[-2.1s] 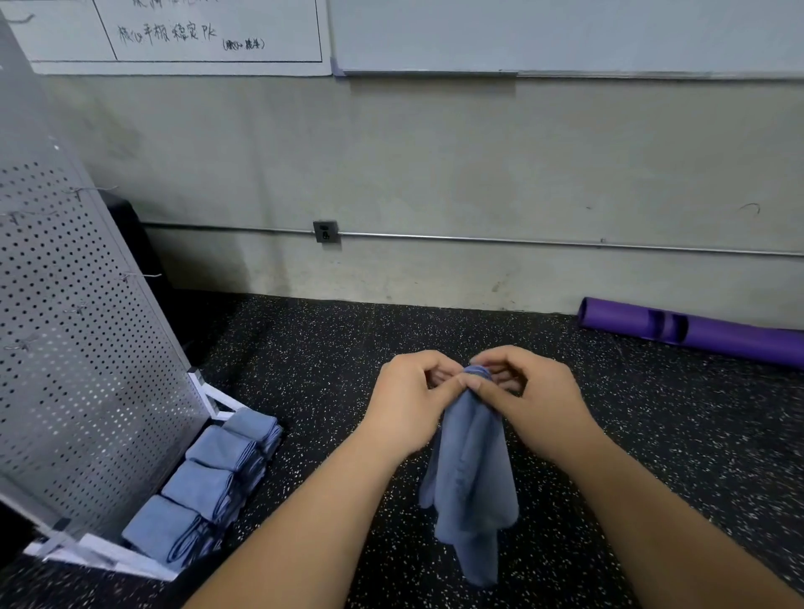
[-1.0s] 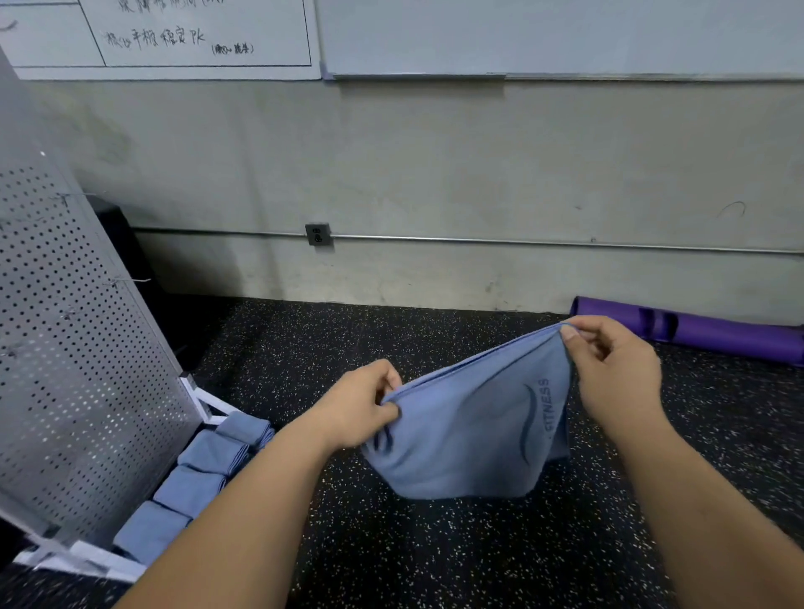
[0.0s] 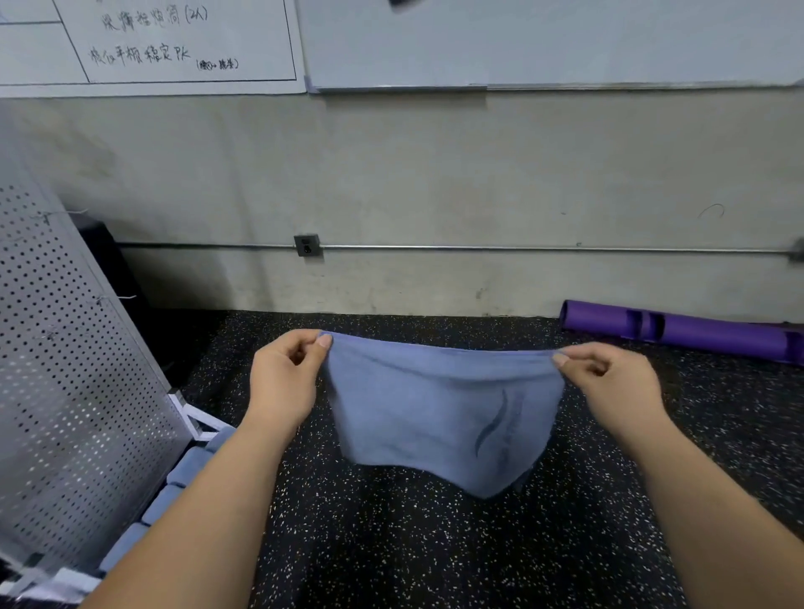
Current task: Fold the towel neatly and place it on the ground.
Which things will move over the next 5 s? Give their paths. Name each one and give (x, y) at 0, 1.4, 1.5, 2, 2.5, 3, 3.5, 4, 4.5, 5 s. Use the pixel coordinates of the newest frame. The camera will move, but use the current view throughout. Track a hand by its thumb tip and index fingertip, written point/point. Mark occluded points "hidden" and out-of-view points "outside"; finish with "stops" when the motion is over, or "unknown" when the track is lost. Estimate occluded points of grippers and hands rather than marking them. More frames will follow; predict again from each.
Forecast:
blue towel: (443, 408) (444, 417) (446, 432) (441, 449) (439, 454) (447, 452) (436, 456) (444, 461) (399, 406) (386, 388)
left hand: (325, 337)/(329, 341) (351, 345)/(356, 351) (371, 351)/(376, 355) (428, 372)/(433, 366) (420, 372)/(431, 362) (424, 390)/(441, 367) (427, 380)/(429, 371) (426, 388)/(424, 383) (368, 340)/(366, 326) (324, 316)/(313, 303)
right hand: (560, 352)/(560, 350) (543, 349)/(540, 349) (525, 351)/(521, 353) (444, 366)/(443, 365) (440, 368)/(433, 360) (448, 376)/(441, 362) (444, 382)/(435, 364) (441, 385)/(439, 375) (436, 433)/(448, 416) (457, 423)/(453, 416)

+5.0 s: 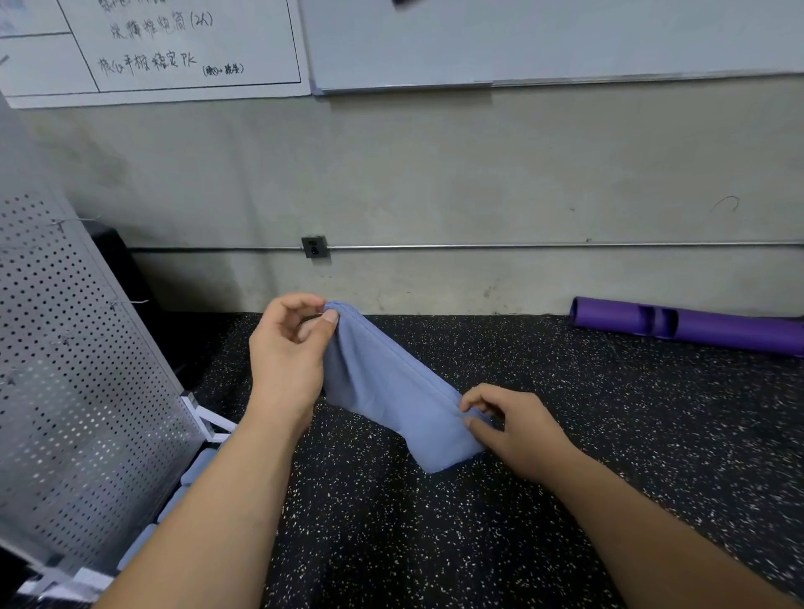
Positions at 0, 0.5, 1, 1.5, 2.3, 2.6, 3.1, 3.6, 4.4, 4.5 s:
blue towel: (397, 389) (389, 388) (386, 395) (419, 393) (453, 410) (448, 402) (454, 379) (448, 390) (423, 444) (440, 450)
left hand: (333, 318)/(323, 305) (324, 319)/(313, 308) (307, 327)/(303, 310) (319, 340)/(326, 331) (345, 357)/(356, 356) (343, 351)/(351, 338) (353, 346)/(355, 343) (353, 355)/(358, 354) (455, 389)/(438, 372) (451, 409)/(436, 380)
right hand: (469, 424)/(464, 416) (467, 440)/(466, 437) (474, 422)/(472, 420) (518, 388)/(513, 379) (548, 382)/(537, 380) (540, 398)/(535, 386) (551, 379)/(550, 378) (548, 378)/(548, 380) (448, 402)/(439, 383) (459, 392)/(453, 382)

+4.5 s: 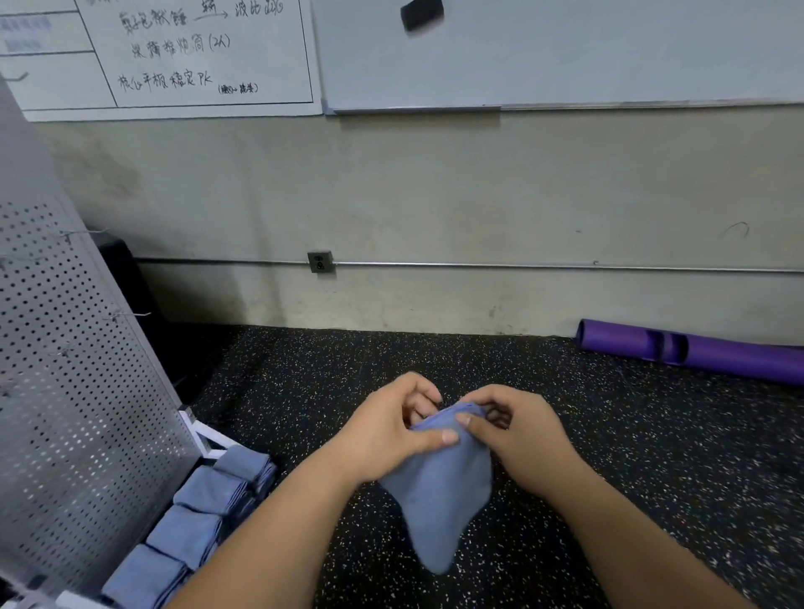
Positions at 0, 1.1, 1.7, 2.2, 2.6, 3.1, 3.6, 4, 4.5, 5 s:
blue towel: (442, 483) (444, 452) (470, 459) (474, 468) (471, 445) (464, 450) (457, 464) (472, 450) (469, 425) (473, 437)
left hand: (455, 439)/(440, 408) (399, 356)/(404, 382) (419, 369)/(421, 380) (458, 391)/(458, 392) (459, 394)/(462, 384) (446, 392)/(447, 374) (460, 402)/(461, 386) (466, 412)/(469, 405) (452, 396)/(451, 375) (456, 397)/(449, 381)
right hand: (463, 421)/(457, 411) (506, 388)/(506, 388) (523, 377)/(526, 381) (482, 392)/(489, 392) (475, 399)/(473, 385) (485, 402)/(480, 368) (485, 422)/(509, 411) (503, 386)/(518, 357) (473, 424)/(479, 395) (477, 410)/(476, 397)

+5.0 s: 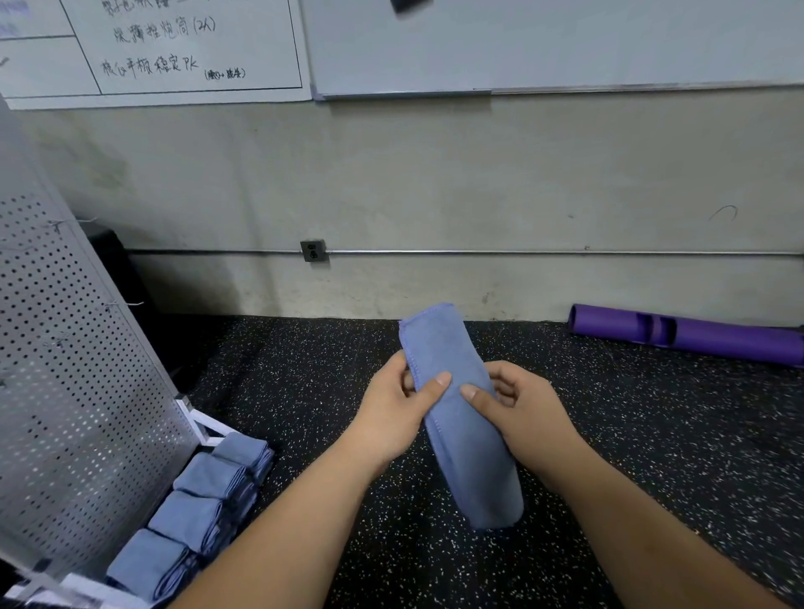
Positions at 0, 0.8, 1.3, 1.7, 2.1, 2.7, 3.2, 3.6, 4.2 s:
blue towel: (462, 414) (461, 399) (456, 397) (454, 409) (460, 426) (485, 430) (470, 429) (466, 433) (462, 427)
left hand: (446, 377)/(439, 362) (441, 364)/(430, 350) (452, 379)/(451, 354) (439, 360)/(446, 344) (445, 360)/(452, 346) (463, 389)/(456, 359) (448, 376)/(428, 331) (444, 385)/(428, 335) (444, 412)/(446, 370)
right hand: (466, 389)/(465, 376) (477, 373)/(462, 355) (474, 367)/(477, 351) (472, 367)/(474, 352) (479, 364)/(483, 354) (502, 348)/(520, 342) (472, 385)/(471, 338) (471, 398)/(465, 355) (475, 416)/(472, 371)

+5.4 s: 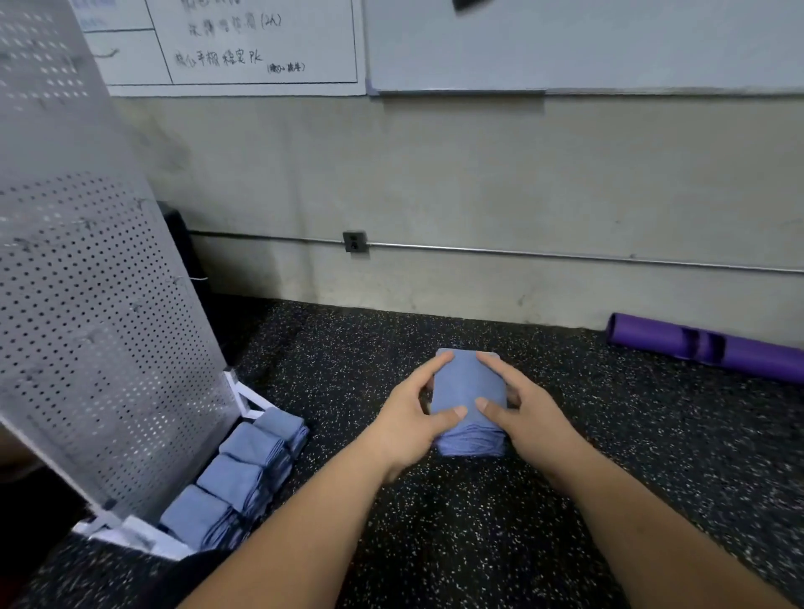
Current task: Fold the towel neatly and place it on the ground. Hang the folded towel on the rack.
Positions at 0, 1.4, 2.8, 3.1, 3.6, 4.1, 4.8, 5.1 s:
blue towel: (469, 402) (215, 379) (90, 14) (97, 15) (88, 3) (91, 19) (97, 17) (119, 61)
left hand: (463, 407)/(454, 353) (194, 393)/(174, 358) (108, 10)/(79, 13) (80, 7)/(71, 14) (99, 13)/(69, 6) (72, 13)/(68, 22) (53, 15)/(50, 0) (94, 38)/(79, 33)
right hand: (479, 400)/(478, 355) (227, 365)/(229, 352) (127, 25)/outside (136, 20)/outside outside (113, 35)/(112, 9) (138, 27)/(118, 16) (128, 63)/(121, 55)

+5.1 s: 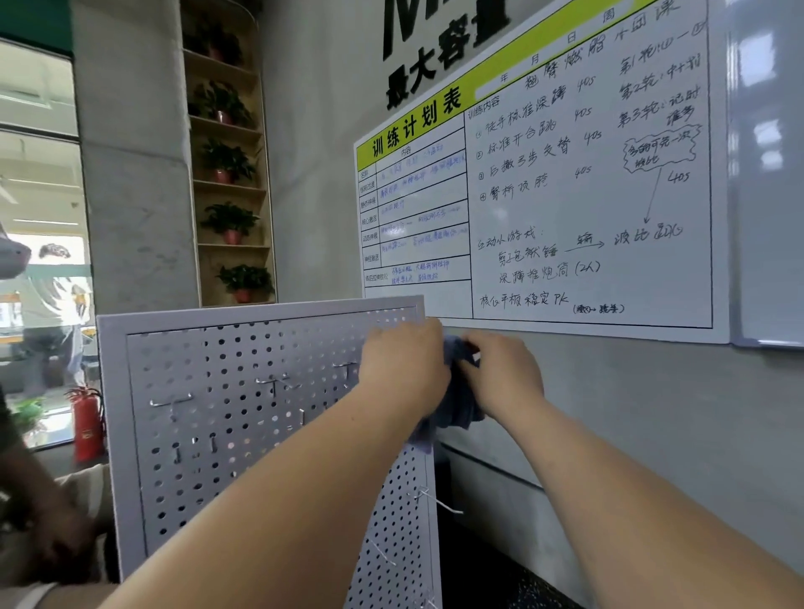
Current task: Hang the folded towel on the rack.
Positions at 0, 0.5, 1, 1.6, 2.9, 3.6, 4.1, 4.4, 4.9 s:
blue towel: (457, 383) (451, 446) hidden hidden (405, 476) (405, 476) (405, 476) hidden hidden
blue towel: hidden hidden outside outside outside (373, 357) (370, 446) hidden hidden
left hand: (436, 346)/(425, 341) (438, 382)/(448, 343) outside outside outside (330, 330)/(335, 317) (364, 365)/(349, 342) outside outside
right hand: (459, 359)/(454, 350) (465, 404)/(482, 369) outside outside outside (417, 336)/(411, 341) (384, 407)/(395, 381) outside outside

